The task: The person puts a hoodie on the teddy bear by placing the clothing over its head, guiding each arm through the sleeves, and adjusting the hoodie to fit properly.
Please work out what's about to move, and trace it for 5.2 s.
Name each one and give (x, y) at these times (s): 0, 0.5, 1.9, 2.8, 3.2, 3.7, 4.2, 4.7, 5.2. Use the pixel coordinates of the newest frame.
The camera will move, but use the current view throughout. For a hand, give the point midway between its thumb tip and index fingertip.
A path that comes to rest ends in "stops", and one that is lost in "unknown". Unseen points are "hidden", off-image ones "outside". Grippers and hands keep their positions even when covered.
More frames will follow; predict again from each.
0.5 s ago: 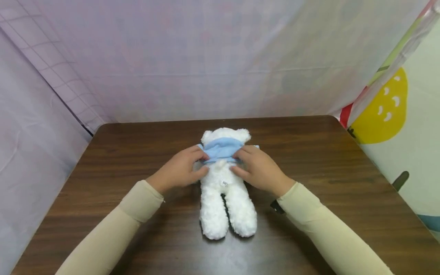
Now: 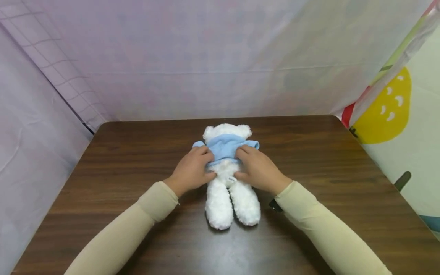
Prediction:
light blue hoodie: (225, 148) (226, 145) (231, 146) (226, 141) (219, 141) (220, 144) (222, 144) (222, 149) (223, 150)
left hand: (219, 168) (218, 162) (232, 157) (224, 149) (213, 158) (213, 161) (216, 158) (220, 162) (220, 165)
right hand: (241, 166) (250, 162) (257, 150) (234, 159) (254, 147) (243, 155) (244, 155) (246, 160) (246, 160)

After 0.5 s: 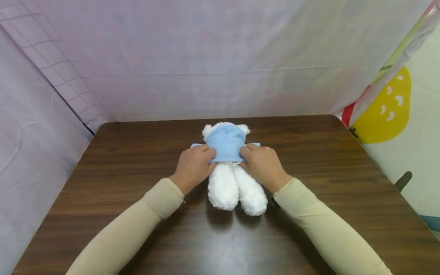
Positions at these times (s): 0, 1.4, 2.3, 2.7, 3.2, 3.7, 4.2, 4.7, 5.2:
left hand: (218, 162) (232, 157) (224, 149) (213, 158) (213, 161) (216, 158) (220, 162) stops
right hand: (250, 162) (257, 150) (234, 159) (254, 147) (243, 155) (244, 155) (246, 160) stops

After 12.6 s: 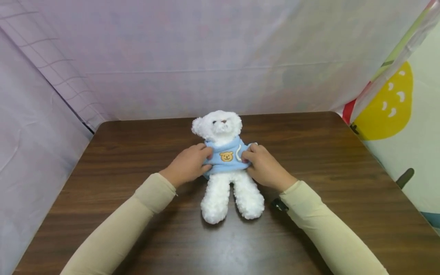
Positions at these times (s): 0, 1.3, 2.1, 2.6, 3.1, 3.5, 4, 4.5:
left hand: (216, 163) (216, 162) (232, 169) (234, 168) (234, 168) (234, 168) (236, 169) (236, 171)
right hand: (253, 165) (253, 165) (256, 163) (260, 149) (255, 158) (256, 160) (263, 159) (258, 157)

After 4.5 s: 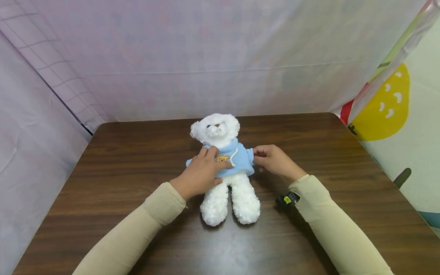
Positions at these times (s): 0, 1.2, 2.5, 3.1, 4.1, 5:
left hand: (234, 172) (235, 173) (237, 172) (237, 172) (228, 151) (236, 155)
right hand: (256, 158) (263, 155) (257, 154) (269, 145) (272, 154) (265, 156)

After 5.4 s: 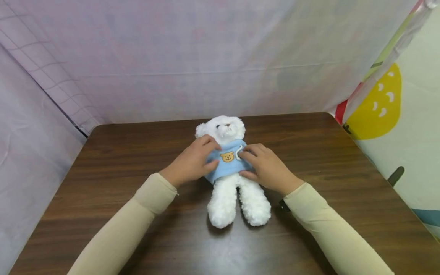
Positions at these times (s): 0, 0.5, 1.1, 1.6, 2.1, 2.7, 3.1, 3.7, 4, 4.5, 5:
left hand: (226, 157) (225, 166) (221, 164) (213, 163) (208, 168) (213, 169) (213, 172) (210, 165) (200, 157) (200, 154) (212, 165)

